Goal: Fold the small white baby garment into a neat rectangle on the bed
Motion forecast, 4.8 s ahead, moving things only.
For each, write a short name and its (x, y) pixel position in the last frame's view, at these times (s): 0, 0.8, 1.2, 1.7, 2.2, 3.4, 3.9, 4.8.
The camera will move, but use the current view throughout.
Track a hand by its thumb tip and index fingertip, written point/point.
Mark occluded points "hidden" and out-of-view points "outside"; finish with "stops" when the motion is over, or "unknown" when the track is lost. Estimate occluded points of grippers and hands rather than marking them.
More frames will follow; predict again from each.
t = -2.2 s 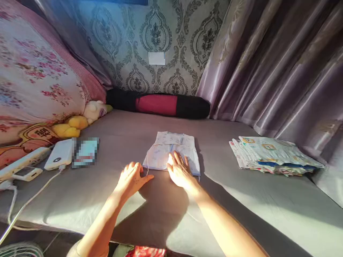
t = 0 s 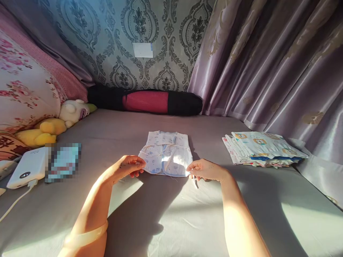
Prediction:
small white baby garment: (167, 154) (168, 154) (168, 151) (168, 147) stops
left hand: (146, 164)/(146, 166) (140, 164)/(144, 163) (140, 158)/(143, 157) (148, 147)/(147, 144) (152, 144)/(152, 139) (153, 142)/(151, 145) (166, 141)/(167, 138) (159, 141)/(156, 136)
right hand: (189, 174)/(188, 174) (197, 172)/(191, 171) (195, 166)/(191, 167) (195, 146)/(190, 146) (183, 148)/(183, 143) (182, 145)/(182, 145) (169, 143)/(167, 137) (174, 143)/(177, 137)

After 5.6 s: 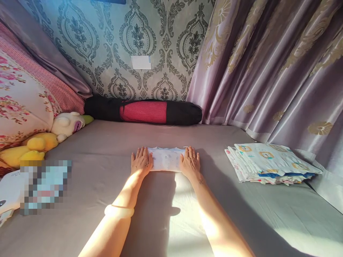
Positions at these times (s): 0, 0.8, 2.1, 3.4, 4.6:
left hand: (150, 154)/(147, 148) (155, 155)/(152, 149) (164, 159)/(166, 154) (131, 151)/(133, 150) (125, 151)/(128, 149)
right hand: (182, 155)/(186, 148) (176, 155)/(180, 148) (169, 159)/(168, 152) (151, 157)/(154, 149) (138, 158)/(143, 150)

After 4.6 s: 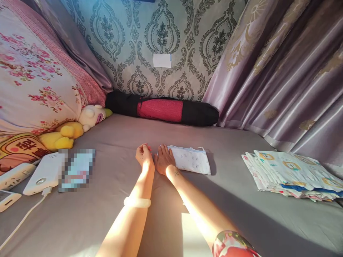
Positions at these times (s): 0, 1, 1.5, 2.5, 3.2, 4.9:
left hand: (145, 146)/(147, 145) (164, 156)/(167, 147) (174, 155)/(176, 149) (178, 158)/(177, 152) (178, 159)/(177, 152) (168, 149)/(169, 147)
right hand: (156, 154)/(159, 147) (170, 159)/(169, 150) (183, 156)/(183, 149) (187, 158)/(189, 151) (195, 158)/(196, 150) (200, 153)/(198, 151)

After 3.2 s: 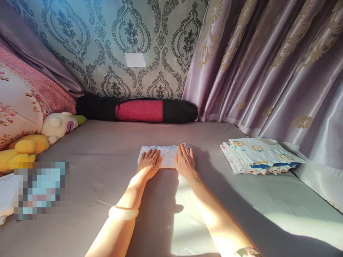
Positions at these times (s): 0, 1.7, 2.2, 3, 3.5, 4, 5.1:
small white baby garment: (167, 157) (166, 157) (165, 156) (168, 144) (166, 159) stops
left hand: (160, 158)/(160, 151) (150, 149)/(152, 147) (150, 146)/(151, 146) (147, 139)/(151, 139) (143, 165)/(150, 165) (145, 168)/(152, 166) (164, 158)/(165, 151)
right hand: (177, 155)/(178, 147) (182, 149)/(181, 147) (183, 148)/(182, 146) (190, 143)/(185, 142) (193, 164)/(184, 165) (189, 166)/(182, 166) (169, 159)/(167, 150)

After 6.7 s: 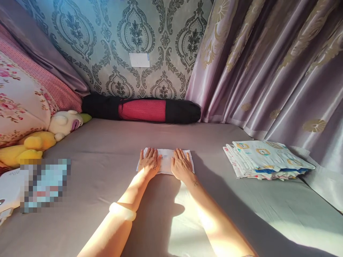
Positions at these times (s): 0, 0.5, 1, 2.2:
left hand: (160, 156)/(158, 150) (159, 156)/(157, 150) (157, 156)/(155, 151) (146, 153)/(149, 151)

